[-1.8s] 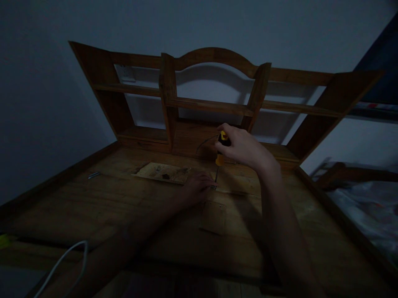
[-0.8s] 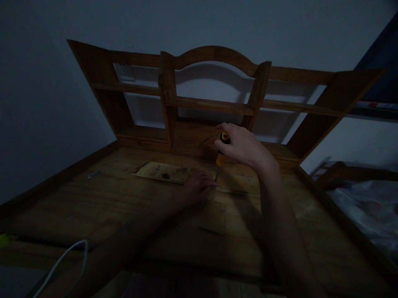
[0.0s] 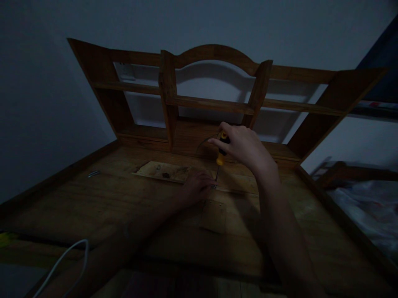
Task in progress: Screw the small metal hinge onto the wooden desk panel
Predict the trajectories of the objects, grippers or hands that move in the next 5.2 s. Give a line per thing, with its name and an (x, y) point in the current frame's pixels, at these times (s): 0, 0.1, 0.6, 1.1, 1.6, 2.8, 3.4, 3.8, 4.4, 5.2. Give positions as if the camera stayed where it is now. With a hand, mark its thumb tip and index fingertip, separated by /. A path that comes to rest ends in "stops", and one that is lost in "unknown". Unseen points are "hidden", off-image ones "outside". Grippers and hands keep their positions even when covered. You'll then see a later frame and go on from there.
yellow and black screwdriver: (221, 154) (221, 153) (220, 153) (221, 154) (222, 155) (247, 130) (258, 136) (250, 146) (235, 152) (233, 151)
right hand: (213, 140)/(220, 133) (215, 139)/(222, 131) (213, 141)/(217, 128) (215, 140)/(220, 131) (216, 138)/(221, 134) (251, 104)/(258, 105) (277, 95)/(273, 106) (254, 110)/(254, 119) (233, 132)/(239, 137) (231, 135)/(234, 135)

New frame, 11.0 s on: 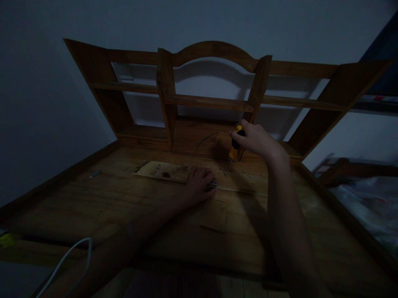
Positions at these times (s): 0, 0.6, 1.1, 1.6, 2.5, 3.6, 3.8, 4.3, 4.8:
yellow and black screwdriver: (234, 149) (233, 149) (233, 149) (234, 149) (234, 149) (234, 149) (234, 149) (234, 149) (244, 181)
left hand: (215, 189)/(216, 180) (215, 189)/(216, 180) (213, 187)/(216, 178) (209, 185)/(218, 179) (201, 189)/(216, 181) (205, 184)/(216, 180) (205, 184)/(215, 180) (209, 186)/(216, 181) (213, 184)/(215, 179)
right hand: (231, 133)/(237, 132) (229, 137)/(235, 132) (229, 137)/(235, 132) (229, 137)/(236, 132) (230, 137)/(237, 132) (230, 137)/(237, 132) (230, 137)/(237, 132) (229, 141)/(235, 125) (236, 189)/(234, 181)

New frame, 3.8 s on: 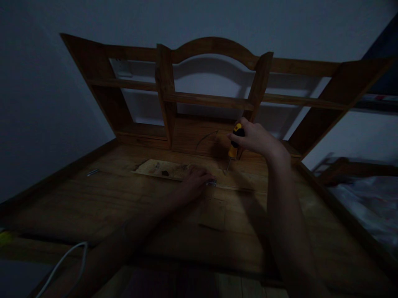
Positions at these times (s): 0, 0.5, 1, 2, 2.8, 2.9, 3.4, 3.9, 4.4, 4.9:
yellow and black screwdriver: (233, 147) (233, 147) (243, 180) (231, 198) (230, 194) (231, 193) (227, 195) stops
small wooden block: (211, 211) (211, 211) (211, 211) (207, 201) (207, 200) (207, 198) (204, 196) stops
left hand: (204, 183)/(214, 179) (208, 184)/(215, 180) (212, 182)/(214, 178) (209, 181)/(212, 176) (210, 182)/(212, 177) (210, 182)/(212, 177) (208, 178)/(210, 176) (209, 183)/(211, 178) (209, 174)/(209, 170) (201, 186)/(189, 192)
right hand: (229, 135)/(236, 131) (229, 140)/(235, 123) (235, 188)/(233, 180) (220, 212)/(227, 197) (218, 212)/(225, 191) (218, 211)/(226, 190) (214, 210)/(223, 193) stops

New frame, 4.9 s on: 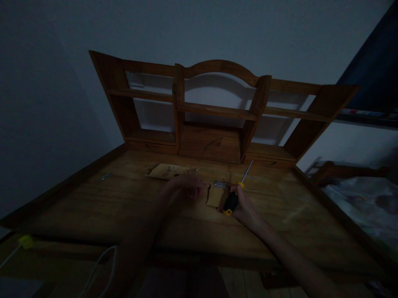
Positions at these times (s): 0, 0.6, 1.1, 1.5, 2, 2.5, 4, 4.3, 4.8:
yellow and black screwdriver: (234, 196) (235, 196) (233, 200) (232, 201) stops
left hand: (211, 187)/(199, 194) (217, 197)/(206, 201) (217, 196)/(207, 200) (217, 197)/(207, 199) (217, 197)/(207, 199) (219, 190)/(208, 200) (218, 190)/(209, 197) stops

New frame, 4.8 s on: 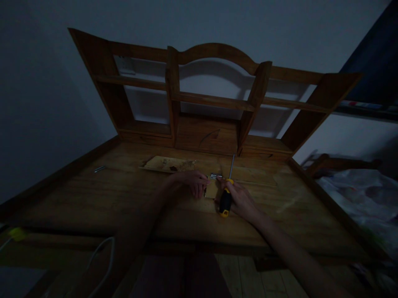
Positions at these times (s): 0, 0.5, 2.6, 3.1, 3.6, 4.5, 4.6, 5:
metal screw: (99, 169) (99, 169) hidden hidden hidden hidden (208, 175) (211, 176)

